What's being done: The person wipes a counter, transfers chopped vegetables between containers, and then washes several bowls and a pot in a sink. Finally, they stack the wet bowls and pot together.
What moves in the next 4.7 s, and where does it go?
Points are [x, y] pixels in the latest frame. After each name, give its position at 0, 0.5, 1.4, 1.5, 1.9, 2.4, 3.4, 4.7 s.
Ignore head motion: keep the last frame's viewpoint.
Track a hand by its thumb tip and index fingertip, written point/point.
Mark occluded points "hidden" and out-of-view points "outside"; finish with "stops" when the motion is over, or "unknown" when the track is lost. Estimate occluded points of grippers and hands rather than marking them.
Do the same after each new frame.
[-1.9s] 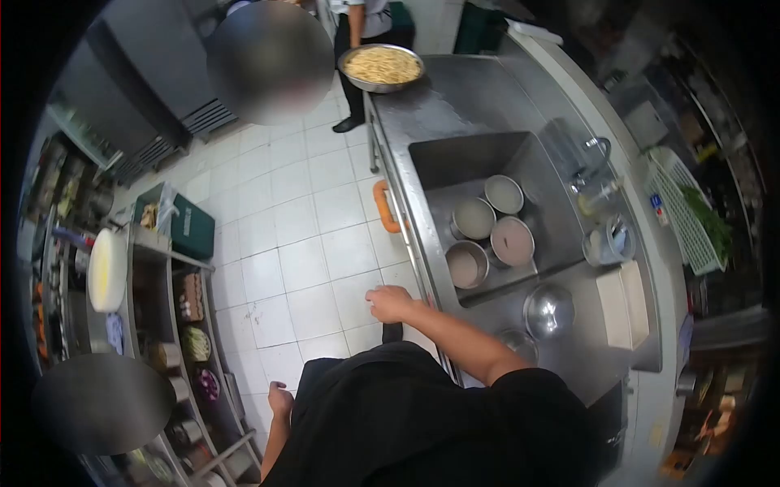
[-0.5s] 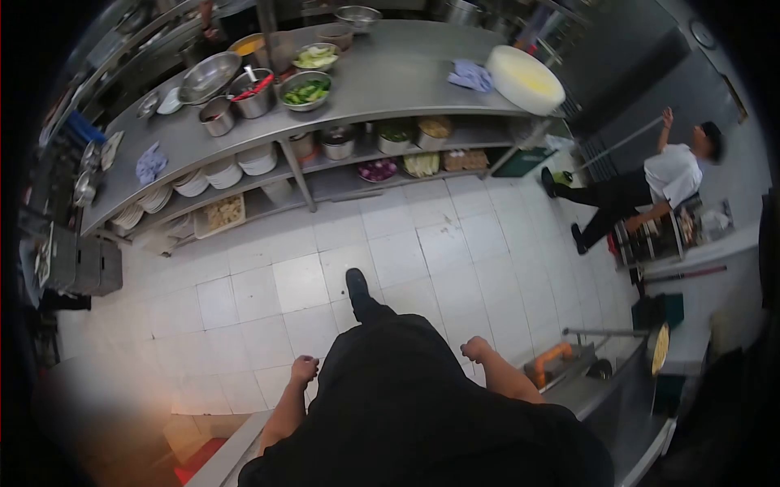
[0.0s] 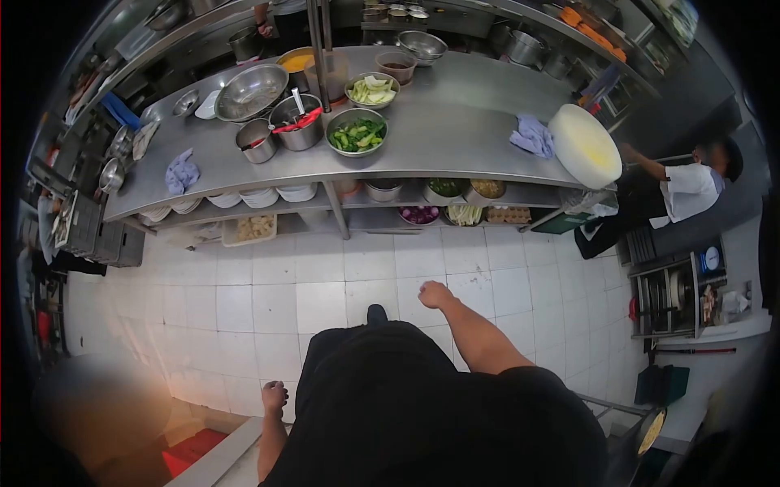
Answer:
light blue cloth: [182, 173] [182, 173] [182, 173] [182, 173] [182, 173] [156, 172] [183, 159] [189, 161]
steel mixing bowl: [121, 142] [121, 142] [121, 142] [121, 142] [121, 142] [121, 142] [117, 139] [239, 208]
steel mixing bowl: hidden hidden [125, 147] [125, 147] [125, 147] [125, 147] [123, 142] [255, 218]
left hand: [281, 378]/[280, 378] [294, 379]/[289, 369] [229, 328]/[229, 333] [222, 325]/[222, 329] [217, 289]/[221, 294] [161, 270]/[163, 276] [121, 142]/[122, 141] [207, 226]/[212, 224]
right hand: [421, 292]/[422, 289] [405, 299]/[410, 299] [355, 275]/[360, 279] [344, 272]/[350, 276] [201, 208]/[201, 200] [145, 191]/[144, 177] [162, 172]/[165, 156] [251, 233]/[252, 237]

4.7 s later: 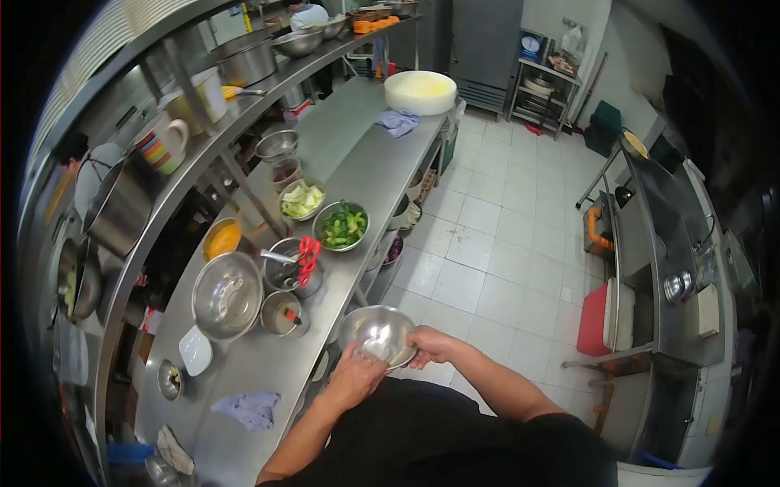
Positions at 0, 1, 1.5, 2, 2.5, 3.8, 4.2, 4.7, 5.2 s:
steel mixing bowl: [377, 337] [364, 154] [353, 150] [380, 185] [374, 167] stops
steel mixing bowl: [377, 341] [359, 169] [341, 160] [341, 160] [353, 150] [378, 135] stops
straight-sided steel pot: hidden hidden hidden [445, 197] [423, 123] [366, 100] stops
straight-sided steel pot: hidden hidden hidden hidden hidden hidden hidden [428, 164] [446, 171]
left hand: [380, 376]/[384, 367] [361, 163]/[361, 164] [363, 154]/[354, 156] [377, 187]/[363, 188] [344, 149]/[333, 146] [366, 137]/[360, 140] [365, 146]/[351, 140] [388, 174]/[376, 185] [381, 180]/[365, 183]
right hand: [403, 338]/[399, 347] [427, 192]/[428, 201] [401, 203]/[401, 212] [456, 183]/[456, 189] [436, 109]/[432, 113] [383, 93]/[386, 89] [391, 89]/[387, 98] [422, 165]/[423, 174] [457, 172]/[453, 177]

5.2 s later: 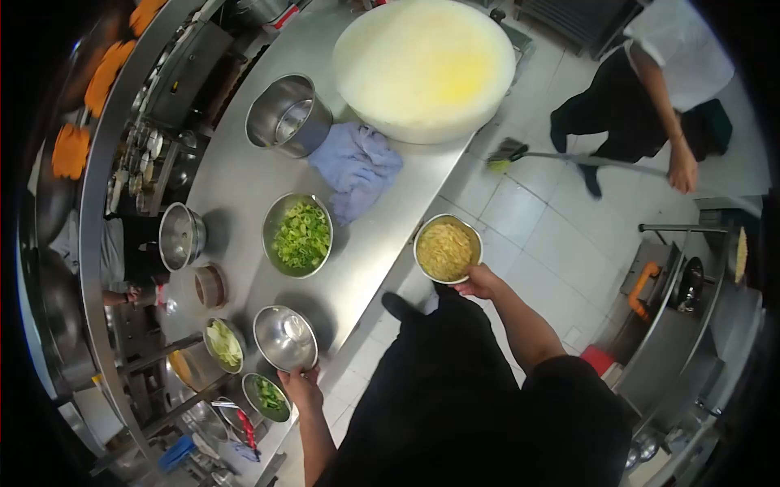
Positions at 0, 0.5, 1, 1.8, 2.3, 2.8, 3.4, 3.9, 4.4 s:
steel mixing bowl: [285, 338] [285, 333] [288, 353] [275, 336] [292, 343] [405, 335] [371, 287] [368, 267] hidden
steel mixing bowl: [299, 235] [299, 235] [299, 235] [299, 235] [299, 235] [324, 246] [452, 250] [420, 220] [420, 220]
straight-sided steel pot: [447, 248] [310, 269] [255, 328] [213, 224] [262, 96] stops
left hand: [300, 362]/[283, 352] [289, 355]/[263, 342] [277, 355]/[264, 344] [280, 359]/[255, 349] [297, 367]/[277, 352] [386, 354]/[382, 330] [375, 303]/[369, 294] [372, 276]/[374, 281] [427, 299]/[423, 294]
right hand: [460, 267]/[453, 269] [350, 314]/[358, 251] [277, 330]/[235, 319] [227, 279]/[216, 227] [254, 106]/[261, 117] [361, 241]/[366, 245] [464, 261]/[469, 257] [430, 246]/[438, 242] [516, 300]/[521, 296]

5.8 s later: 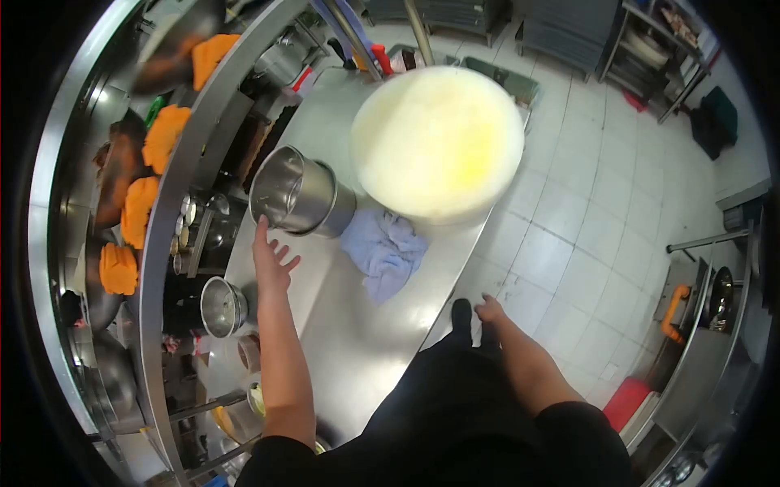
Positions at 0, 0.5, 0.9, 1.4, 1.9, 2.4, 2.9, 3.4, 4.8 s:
straight-sided steel pot: [333, 205] [309, 214] [549, 302] [727, 371] [728, 398] [718, 390] stops
straight-sided steel pot: [291, 190] [275, 207] [541, 295] [739, 363] hidden [723, 395] [731, 405] [729, 403] hidden
left hand: [270, 223]/[267, 229] [296, 246]/[285, 233] unknown
right hand: [477, 303]/[485, 290] [584, 363]/[586, 359] unknown

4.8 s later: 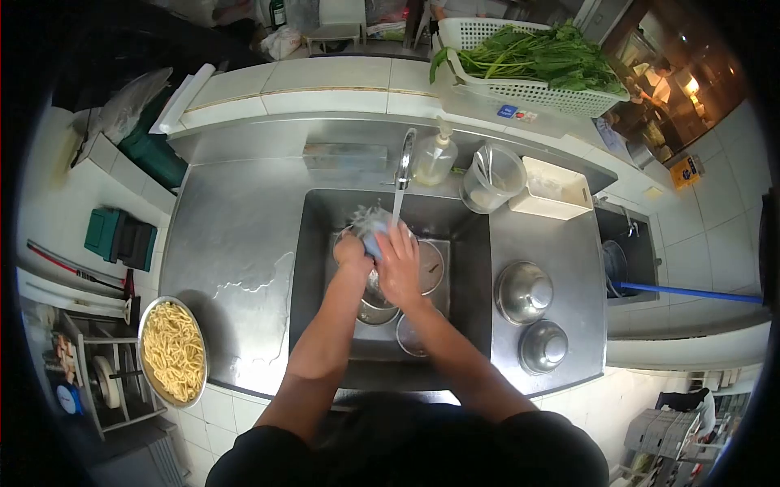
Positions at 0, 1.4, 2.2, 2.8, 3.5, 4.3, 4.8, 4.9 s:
straight-sided steel pot: [372, 241] [384, 247] [391, 247] [402, 259] [411, 254] [399, 253] [375, 251] [344, 241]
blue sponge: [375, 240] hidden [361, 262] [411, 280] [464, 300] [440, 323] [483, 259] [509, 210]
left hand: [349, 223]/[361, 228] [374, 242]/[369, 245] [371, 236]/[356, 222] [374, 261]/[367, 236] [397, 241]/[387, 237] [372, 253]/[380, 253] [363, 277]/[385, 236] [335, 274]/[343, 233]
right hand: [385, 249]/[388, 227] [388, 244]/[390, 252] [373, 281]/[372, 263] [395, 259]/[398, 250] [464, 305]/[469, 291] [442, 330]/[446, 314] [486, 270]/[494, 253] [506, 219]/[517, 202]

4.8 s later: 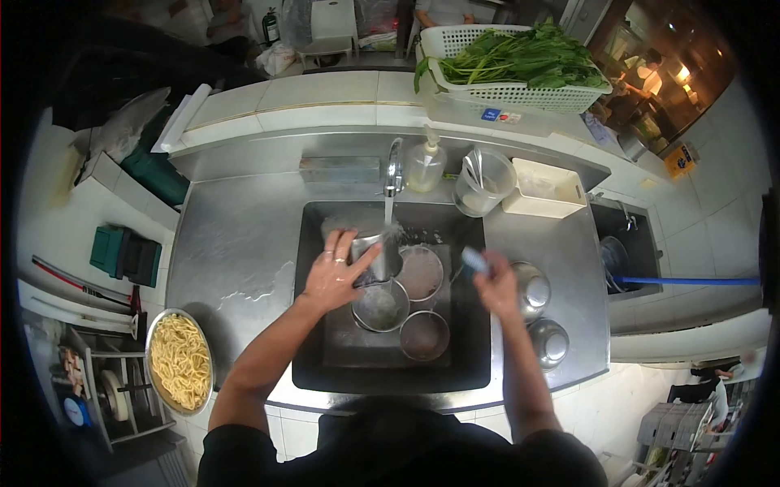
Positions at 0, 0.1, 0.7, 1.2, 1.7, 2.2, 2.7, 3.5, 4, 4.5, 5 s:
straight-sided steel pot: [380, 306] [380, 306] [380, 306] [374, 305] [362, 248] [373, 252] [390, 261] [384, 261] [394, 264] [382, 239] [405, 246]
straight-sided steel pot: [369, 257] [340, 248] [250, 240] stops
blue sponge: [475, 261] [497, 211] [501, 160] [380, 263] [364, 251] [372, 236] [375, 250] [380, 270] [371, 289] [409, 328] [446, 362]
left hand: [359, 283]/[377, 242] [332, 281]/[336, 240] [321, 288]/[302, 278] [368, 282]/[365, 289] [335, 235]/[348, 237] [343, 227]/[352, 240] [349, 260]/[358, 259] [364, 248]/[362, 256] [366, 256]/[363, 248] [349, 231]/[376, 243] [411, 232]/[406, 232]
right hand: [478, 271]/[486, 254] [494, 219]/[505, 202] [491, 170]/[501, 156] [380, 269]/[376, 257] [364, 271]/[364, 249] [375, 253]/[380, 231] [412, 238]/[404, 242] [373, 285]/[374, 273] [370, 305]/[368, 277] [419, 231]/[409, 239] [441, 368]/[451, 351]

